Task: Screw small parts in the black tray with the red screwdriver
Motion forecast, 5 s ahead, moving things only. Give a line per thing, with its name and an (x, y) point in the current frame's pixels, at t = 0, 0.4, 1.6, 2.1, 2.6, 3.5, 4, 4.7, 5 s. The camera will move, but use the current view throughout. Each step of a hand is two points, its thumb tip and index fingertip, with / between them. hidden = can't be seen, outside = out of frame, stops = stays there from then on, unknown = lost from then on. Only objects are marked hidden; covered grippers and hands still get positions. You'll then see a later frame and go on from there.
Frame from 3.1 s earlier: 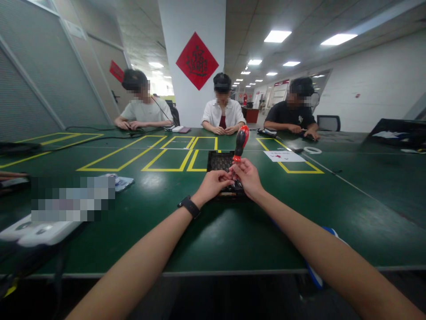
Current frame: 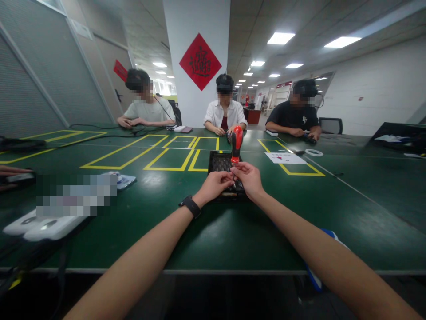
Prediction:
red and black screwdriver: (236, 153) (238, 153) hidden (256, 165) (266, 160) (259, 158) (253, 155) (259, 156) (254, 158)
left hand: (234, 183)/(234, 182) (235, 183)/(234, 184) (230, 174)/(225, 173) (230, 179)/(223, 184) (230, 176)/(225, 172) (226, 179)/(227, 179) (227, 179)/(230, 178) (232, 173)/(232, 187) (235, 175)/(234, 189)

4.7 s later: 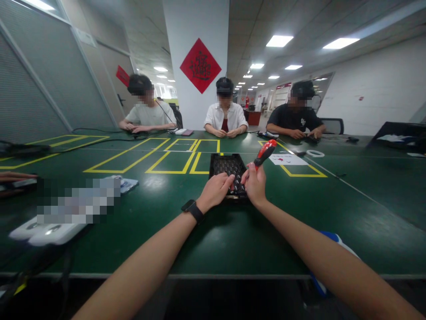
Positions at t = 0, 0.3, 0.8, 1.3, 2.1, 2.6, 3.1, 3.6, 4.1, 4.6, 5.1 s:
red and black screwdriver: (260, 159) (255, 161) (255, 161) (257, 160) (255, 159) (256, 159) (252, 160) (253, 158) (248, 159) stops
left hand: (233, 176)/(233, 190) (236, 178)/(236, 192) (238, 181)/(236, 193) (238, 180)/(236, 194) (238, 180)/(236, 194) (241, 189)/(235, 188) stops

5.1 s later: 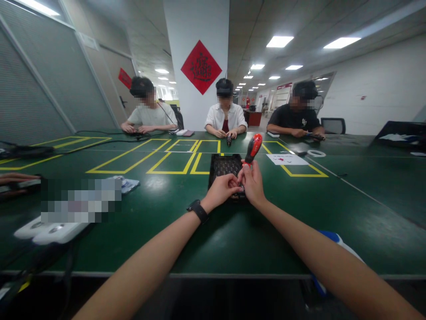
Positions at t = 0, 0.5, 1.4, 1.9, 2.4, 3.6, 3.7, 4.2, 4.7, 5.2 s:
red and black screwdriver: (249, 158) (248, 157) (244, 159) (244, 159) (248, 160) (248, 159) (248, 159) (248, 159) (247, 154) (195, 163)
left hand: (243, 189)/(239, 186) (242, 187)/(239, 187) (240, 188)/(239, 189) (239, 188)/(239, 189) (241, 188)/(239, 188) (240, 188)/(241, 189) (241, 188)/(242, 189) (241, 188)/(240, 187) (238, 177)/(235, 183) (194, 170)/(196, 175)
right hand: (246, 165)/(242, 163) (247, 166)/(243, 163) (246, 166)/(240, 163) (246, 166)/(241, 163) (245, 166)/(241, 163) (247, 165)/(242, 161) (248, 164)/(242, 160) (248, 164)/(241, 161) (245, 161)/(240, 160) (255, 164)/(254, 162)

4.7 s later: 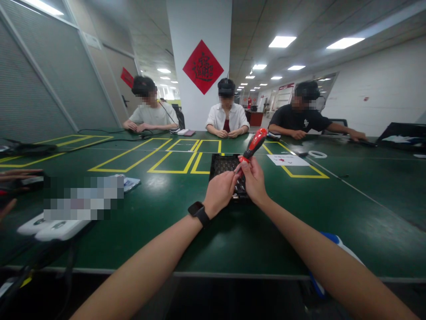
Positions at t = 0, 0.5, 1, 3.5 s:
red and black screwdriver: (248, 155) (195, 162) (203, 170) (202, 171)
black plastic tray: (232, 178) (232, 178) (231, 179) (345, 201)
left hand: (238, 177)/(235, 183) (195, 170)/(196, 175) (202, 178)/(199, 183) (205, 179)/(201, 185)
right hand: (245, 162)/(240, 160) (256, 165)/(254, 162) (247, 175)/(247, 173) (359, 219)/(376, 232)

